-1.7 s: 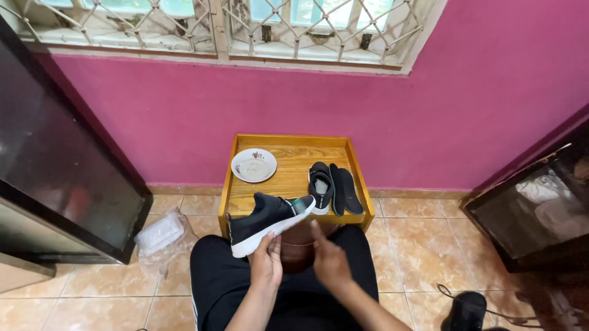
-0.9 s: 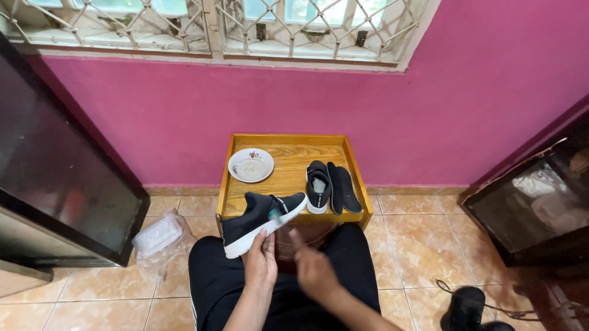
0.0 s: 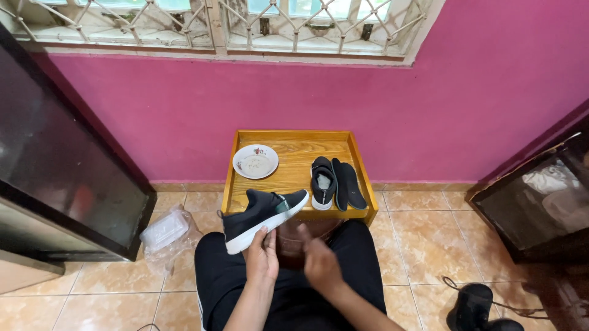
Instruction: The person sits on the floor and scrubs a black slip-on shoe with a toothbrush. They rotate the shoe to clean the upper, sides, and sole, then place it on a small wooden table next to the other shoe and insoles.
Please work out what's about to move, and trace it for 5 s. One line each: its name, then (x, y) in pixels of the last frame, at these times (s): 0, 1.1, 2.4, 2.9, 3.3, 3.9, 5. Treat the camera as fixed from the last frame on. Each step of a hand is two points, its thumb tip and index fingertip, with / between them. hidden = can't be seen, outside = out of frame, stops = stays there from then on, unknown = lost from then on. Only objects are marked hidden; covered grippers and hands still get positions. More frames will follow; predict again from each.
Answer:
green and grey toothbrush: (298, 223) (290, 232) (307, 218) (286, 238) (283, 239) (302, 222) (299, 226)
right hand: (310, 249)/(302, 225) (299, 253)/(294, 232) (312, 243)/(312, 219) (296, 260)/(288, 241) (294, 262)/(286, 243) (310, 246)/(307, 223) (306, 248)/(303, 227)

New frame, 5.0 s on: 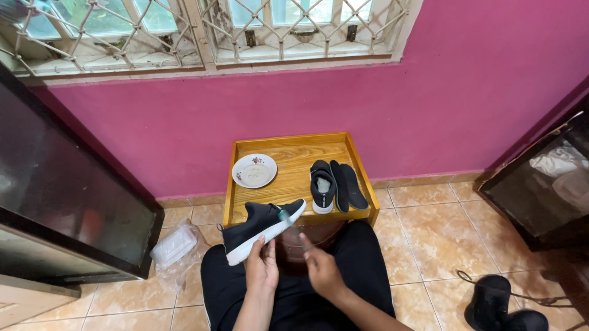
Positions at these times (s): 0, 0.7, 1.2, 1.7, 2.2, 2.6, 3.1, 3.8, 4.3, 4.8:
black slip-on shoe with white sole: (260, 229) (260, 229) (261, 228) (263, 230) (259, 228) (264, 227) (263, 226) (253, 236) (253, 243) (246, 243)
green and grey toothbrush: (298, 233) (294, 237) (299, 233) (281, 252) (289, 241) (298, 230) (307, 223) (313, 249) (311, 259) (311, 261)
left hand: (262, 238)/(252, 232) (260, 238)/(254, 234) (262, 239)/(251, 232) (264, 239)/(258, 237) (261, 238)/(252, 235) (266, 238)/(256, 233) (267, 238)/(249, 229) (231, 237)/(242, 226) (227, 238)/(251, 222) (220, 240)/(255, 225)
right hand: (307, 255)/(302, 233) (304, 257)/(297, 240) (306, 257)/(301, 239) (293, 272)/(284, 252) (299, 259)/(291, 241) (306, 252)/(300, 233) (314, 246)/(311, 223) (326, 261)/(315, 244) (325, 273)/(314, 261) (328, 276)/(315, 260)

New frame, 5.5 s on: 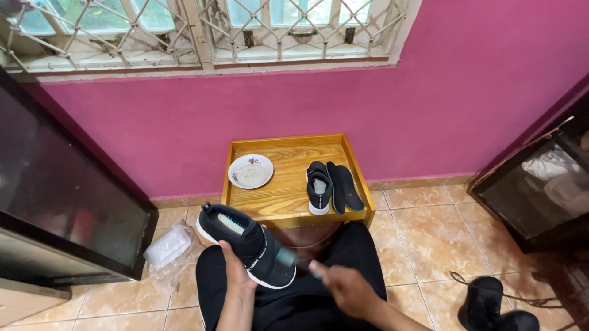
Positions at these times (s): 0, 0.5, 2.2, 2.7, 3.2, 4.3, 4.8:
black slip-on shoe with white sole: (247, 246) (246, 247) (249, 242) (253, 244) (244, 245) (261, 246) (268, 247)
green and grey toothbrush: (306, 267) (300, 282) hidden hidden (226, 281) (303, 228) (303, 230)
left hand: (221, 242)/(257, 228) (219, 241)/(258, 227) (223, 238)/(247, 223) (226, 236)/(252, 223) (220, 239)/(246, 228) (237, 229)/(265, 221) (245, 229)/(273, 224)
right hand: (324, 281)/(312, 267) (319, 290)/(304, 277) unknown

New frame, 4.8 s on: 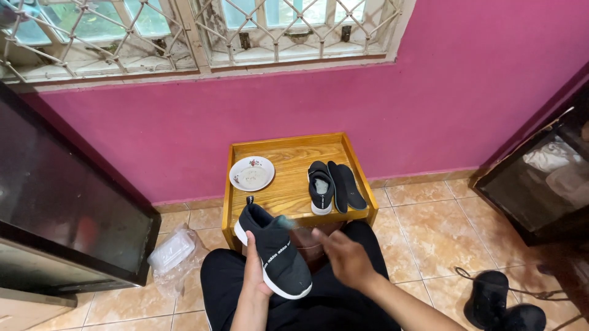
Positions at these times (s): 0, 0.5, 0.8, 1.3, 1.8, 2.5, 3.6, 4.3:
black slip-on shoe with white sole: (272, 250) (270, 249) (266, 248) (269, 247) (275, 247) (281, 258) stops
green and grey toothbrush: (307, 232) (315, 217) (306, 236) (305, 237) (310, 234) (325, 217) (328, 239) (336, 225)
left hand: (249, 232)/(277, 227) (252, 231)/(271, 228) (251, 233)/(244, 230) (258, 234)/(241, 228) (264, 233)/(246, 226) (274, 239)/(271, 223) (279, 247)/(274, 225) (280, 251)/(274, 226)
right hand: (326, 252)/(311, 236) (333, 245)/(317, 227) (327, 257)/(310, 239) (323, 255)/(310, 237) (327, 248)/(314, 231) (340, 236)/(328, 221) (346, 250)/(336, 235) (348, 246)/(339, 229)

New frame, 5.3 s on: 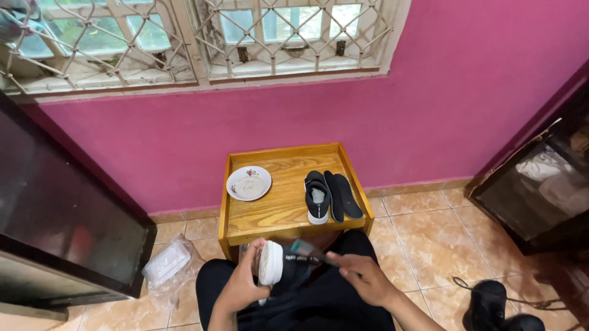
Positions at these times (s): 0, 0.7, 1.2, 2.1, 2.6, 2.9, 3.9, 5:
black slip-on shoe with white sole: (283, 265) (280, 269) (280, 270) (276, 263) (274, 266) (274, 264) (277, 265) (251, 258)
green and grey toothbrush: (321, 257) (322, 257) (318, 256) (305, 278) (310, 275) (309, 273) (315, 252) (302, 267)
left hand: (272, 286)/(269, 241) (273, 279)/(270, 239) (267, 283)/(275, 244) (266, 279)/(269, 245) (261, 283)/(268, 247) (266, 276)/(266, 245) (270, 280)/(271, 248) (233, 254)/(239, 235)
right hand: (340, 267)/(327, 251) (340, 270)/(326, 256) (339, 273)/(326, 256) (328, 288)/(315, 271) (329, 289)/(318, 270) (327, 289)/(315, 272) (333, 271)/(321, 253) (321, 283)/(309, 265)

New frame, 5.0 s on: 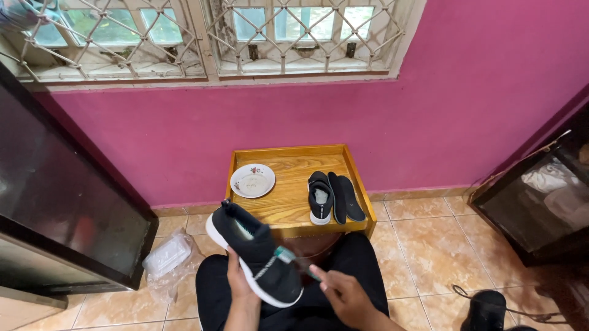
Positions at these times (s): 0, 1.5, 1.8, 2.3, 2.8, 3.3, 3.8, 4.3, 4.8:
black slip-on shoe with white sole: (254, 255) (272, 252) (264, 249) (247, 247) (247, 245) (246, 247) (241, 244) (247, 247) (264, 255)
green and grey toothbrush: (305, 267) (312, 259) (310, 268) (300, 280) (300, 276) (297, 276) (292, 275) (299, 278) (304, 278)
left hand: (237, 249)/(243, 231) (264, 254)/(273, 237) (267, 249)/(252, 228) (252, 244)/(214, 249) (250, 242)/(211, 251) (252, 243)/(210, 249) (245, 241)/(206, 245) (240, 242)/(229, 229) (242, 242)/(263, 234)

